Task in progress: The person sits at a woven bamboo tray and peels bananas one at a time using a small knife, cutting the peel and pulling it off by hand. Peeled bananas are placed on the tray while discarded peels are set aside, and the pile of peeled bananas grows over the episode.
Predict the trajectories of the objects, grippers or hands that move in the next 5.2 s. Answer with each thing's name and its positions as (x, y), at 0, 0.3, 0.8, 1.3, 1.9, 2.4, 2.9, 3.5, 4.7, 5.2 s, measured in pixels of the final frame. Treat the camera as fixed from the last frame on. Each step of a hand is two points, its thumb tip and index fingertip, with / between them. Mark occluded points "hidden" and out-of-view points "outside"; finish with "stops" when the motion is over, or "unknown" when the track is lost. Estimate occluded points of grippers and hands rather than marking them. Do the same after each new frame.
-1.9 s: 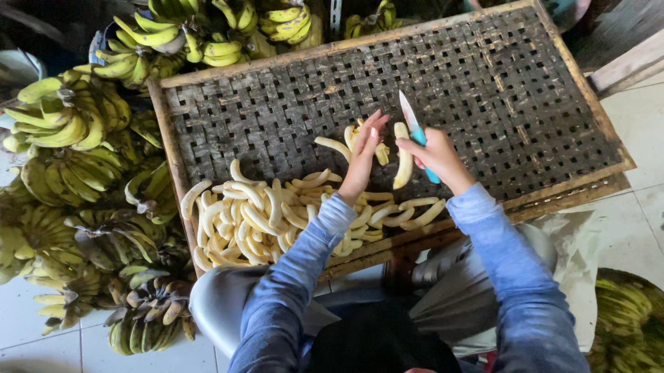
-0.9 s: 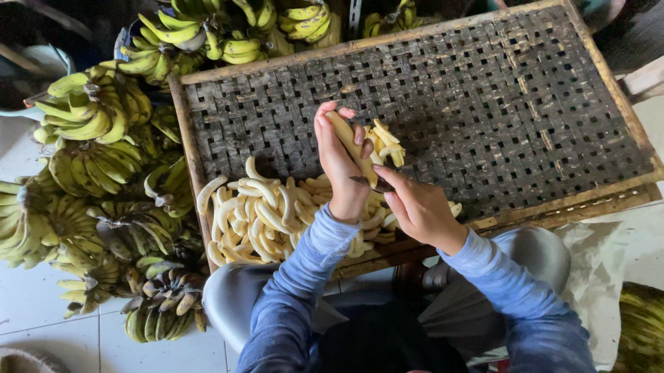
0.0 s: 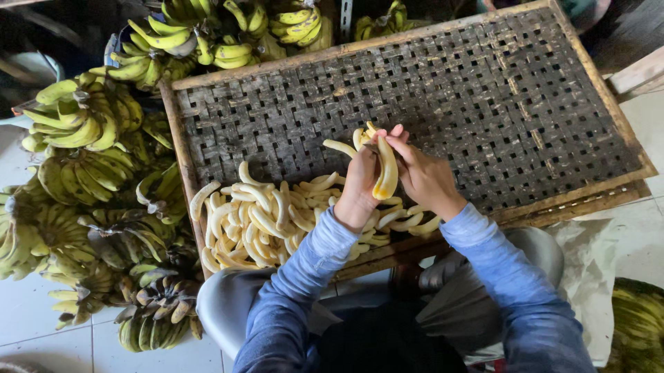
small knife with teal handle: hidden hidden (394, 197) (388, 196) (401, 173) (394, 166) (368, 194) (370, 188) (411, 124) (388, 204)
peeled banana: (388, 168) (388, 161) (370, 144) (359, 148) (359, 148) hidden hidden hidden hidden hidden
peeled banana: hidden hidden hidden hidden (388, 178) (357, 149) (336, 151) (349, 162) (379, 162) (367, 125)
left hand: (372, 135)/(382, 134) (383, 130)/(399, 119) (352, 108)/(352, 105) (342, 126)/(339, 120) (340, 132)/(336, 130) (322, 121)/(336, 100) (297, 121)/(310, 121) (317, 125)/(327, 128) (369, 131)/(390, 126) (326, 93)/(321, 96)
right hand: (395, 160)/(391, 136) (398, 145)/(402, 121) (385, 209)/(392, 196) (388, 208)/(388, 195) (393, 188)/(401, 184) (381, 176)/(373, 181) (376, 202)/(362, 171) (377, 194)/(365, 166) (412, 136)/(425, 110) (382, 221)/(383, 204)

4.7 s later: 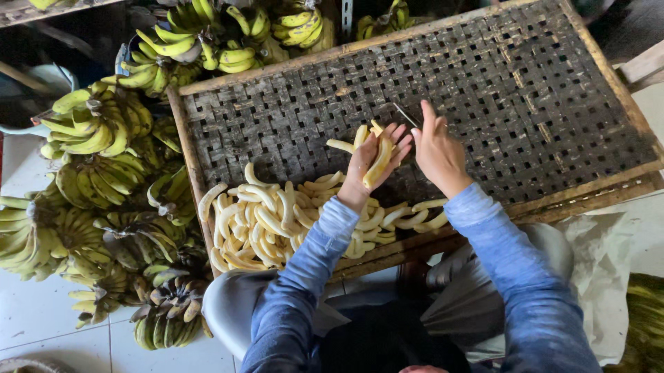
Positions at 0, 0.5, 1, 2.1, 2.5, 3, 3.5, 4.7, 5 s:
small knife with teal handle: (412, 121) (392, 202) hidden (371, 183) (365, 179) (383, 146) (396, 121) (418, 185) (410, 153)
peeled banana: (381, 160) (367, 123) (367, 123) (367, 123) (367, 123) hidden hidden hidden hidden
peeled banana: hidden hidden (393, 215) (343, 144) (341, 146) (365, 153) (383, 151) (372, 137) hidden
peeled banana: (430, 204) (430, 204) (430, 204) (430, 204) (430, 204) (430, 204) (430, 204) (411, 189) (401, 170)
left hand: (370, 129)/(391, 124) (328, 93)/(323, 97) (347, 115)/(356, 110) (311, 124)/(324, 117) (309, 122)/(321, 116) (345, 120)/(357, 121) (380, 127)/(389, 124) (365, 136)/(363, 132) (392, 131)/(386, 119)
right hand: (413, 133)/(425, 107) (387, 219)/(387, 202) (398, 222)/(396, 209) (378, 189)/(370, 164) (371, 185)/(364, 158) (379, 160)/(368, 131) (403, 129)/(407, 107) (405, 197)/(418, 191) (400, 168)/(407, 168)

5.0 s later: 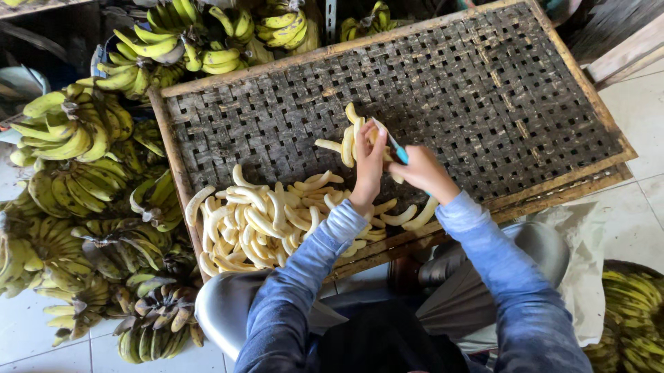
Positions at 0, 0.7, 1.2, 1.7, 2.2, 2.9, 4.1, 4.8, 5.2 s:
small knife with teal handle: (398, 150) (366, 194) (369, 194) (375, 168) (390, 147) (403, 128) (410, 163) (371, 174) (367, 180)
peeled banana: (391, 166) (331, 151) (341, 155) (360, 163) (368, 158) (369, 148) hidden hidden hidden
peeled banana: (400, 218) (400, 218) (400, 218) (400, 218) (400, 218) (400, 218) (398, 170) (343, 144) (332, 145)
left hand: (381, 129)/(374, 118) (299, 119)/(314, 103) (317, 117)/(331, 110) (346, 122)/(355, 126) (363, 127)/(371, 128) (354, 129)/(378, 126) (338, 124)/(342, 122) (308, 127)/(323, 111) (290, 128)/(310, 111)
right hand: (389, 165)/(396, 165) (372, 202)/(363, 176) (376, 199)/(367, 175) (379, 174)/(373, 148) (384, 158)/(377, 134) (403, 137)/(415, 124) (398, 173)/(404, 178) (378, 181)/(373, 156) (373, 186)/(366, 162)

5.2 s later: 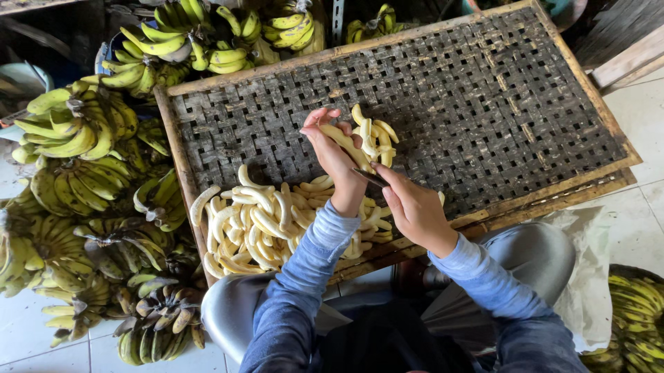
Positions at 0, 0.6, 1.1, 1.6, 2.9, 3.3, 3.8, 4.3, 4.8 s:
small knife with teal handle: (379, 181) (377, 171) hidden hidden (433, 212) (414, 153) (395, 164) (397, 180) (379, 188)
peeled banana: (347, 146) (356, 152) (364, 153) (372, 156) hidden hidden hidden hidden hidden
large peeled banana: (428, 221) (428, 221) (428, 221) (428, 221) (424, 217) (398, 172) (365, 157) (354, 146) (340, 147)
left hand: (301, 128)/(322, 112) (323, 125)/(333, 122) (342, 117)/(350, 122) (365, 123)/(366, 125) (336, 122)/(350, 115) (363, 125)/(381, 114) (316, 125)/(329, 105) (316, 126)/(326, 105) (303, 125)/(310, 109)
right hand: (385, 188)/(378, 163) (380, 178)/(373, 150) (382, 159)/(375, 133) (388, 145)/(380, 128) (428, 222)/(428, 213) (403, 165)/(409, 167) (374, 178)/(375, 161) (387, 184)/(383, 161) (387, 196)/(377, 171)

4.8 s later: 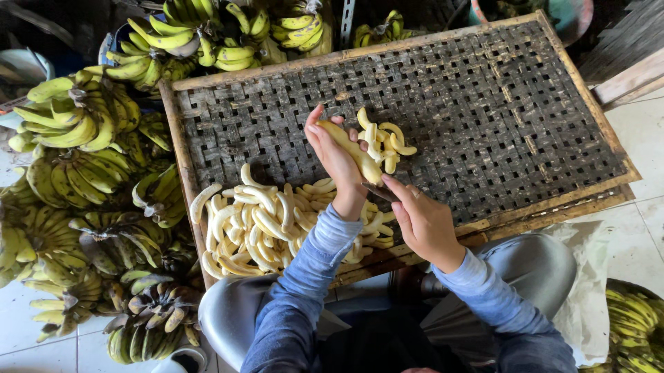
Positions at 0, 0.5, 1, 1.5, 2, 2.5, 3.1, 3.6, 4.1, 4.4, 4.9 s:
small knife with teal handle: (387, 194) (393, 188) (396, 194) (398, 198) (400, 200) (395, 217) (428, 149) (386, 175) (372, 186) (378, 182) hidden
large peeled banana: (353, 150) (373, 166) (370, 167) (374, 156) (364, 137) (350, 111) stops
peeled banana: hidden hidden hidden hidden hidden (375, 224) (396, 151) (339, 142) (338, 149) (354, 156) (372, 162)
left hand: (312, 127)/(320, 110) (336, 125)/(350, 121) (336, 124)/(349, 128) (362, 126)/(374, 122) (331, 123)/(363, 118) (332, 119)/(337, 112) (341, 122)/(352, 108) (299, 121)/(310, 115) (293, 129)/(306, 123) (318, 124)/(329, 123) (346, 120)/(358, 124)
right hand: (394, 202)/(386, 176) (396, 193)/(390, 166) (386, 175)/(380, 148) (389, 144)/(390, 127) (384, 209)/(390, 191) (393, 228)/(393, 215) (416, 157)/(411, 165) (388, 184)/(384, 157) (382, 193)/(371, 166) (383, 189)/(374, 162) (384, 164)/(380, 133)

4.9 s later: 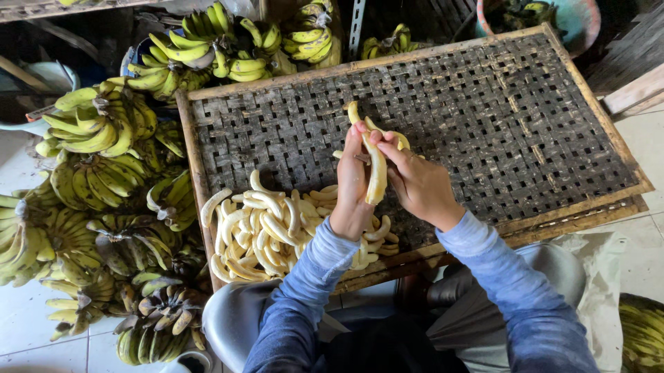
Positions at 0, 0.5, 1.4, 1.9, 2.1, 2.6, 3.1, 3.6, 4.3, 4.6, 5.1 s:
small knife with teal handle: hidden hidden (355, 186) (339, 191) (341, 194) (349, 182) (336, 185) (335, 177) (360, 159) (360, 184) (358, 180)
peeled banana: (378, 169) (381, 165) (371, 137) stops
small peeled banana: hidden hidden hidden hidden hidden hidden (326, 193) (329, 180) (342, 154) (332, 152) (339, 157)
left hand: (352, 128)/(364, 132) (376, 137)/(382, 128) (286, 115)/(302, 104) (278, 115)/(287, 105) (279, 119)/(288, 111) (291, 125)/(300, 118) (280, 124)/(284, 121) (275, 119)/(278, 116) (316, 127)/(331, 116) (299, 129)/(311, 122) (308, 124)/(320, 122)
right hand: (389, 170)/(384, 140) (394, 153)/(387, 132) (351, 189)/(354, 184) (342, 197)/(338, 190) (345, 199)/(342, 193) (336, 192)/(345, 187) (325, 192)/(330, 176) (324, 188)/(326, 169) (356, 166)/(355, 148) (365, 191)/(356, 166) (365, 186)/(355, 161)

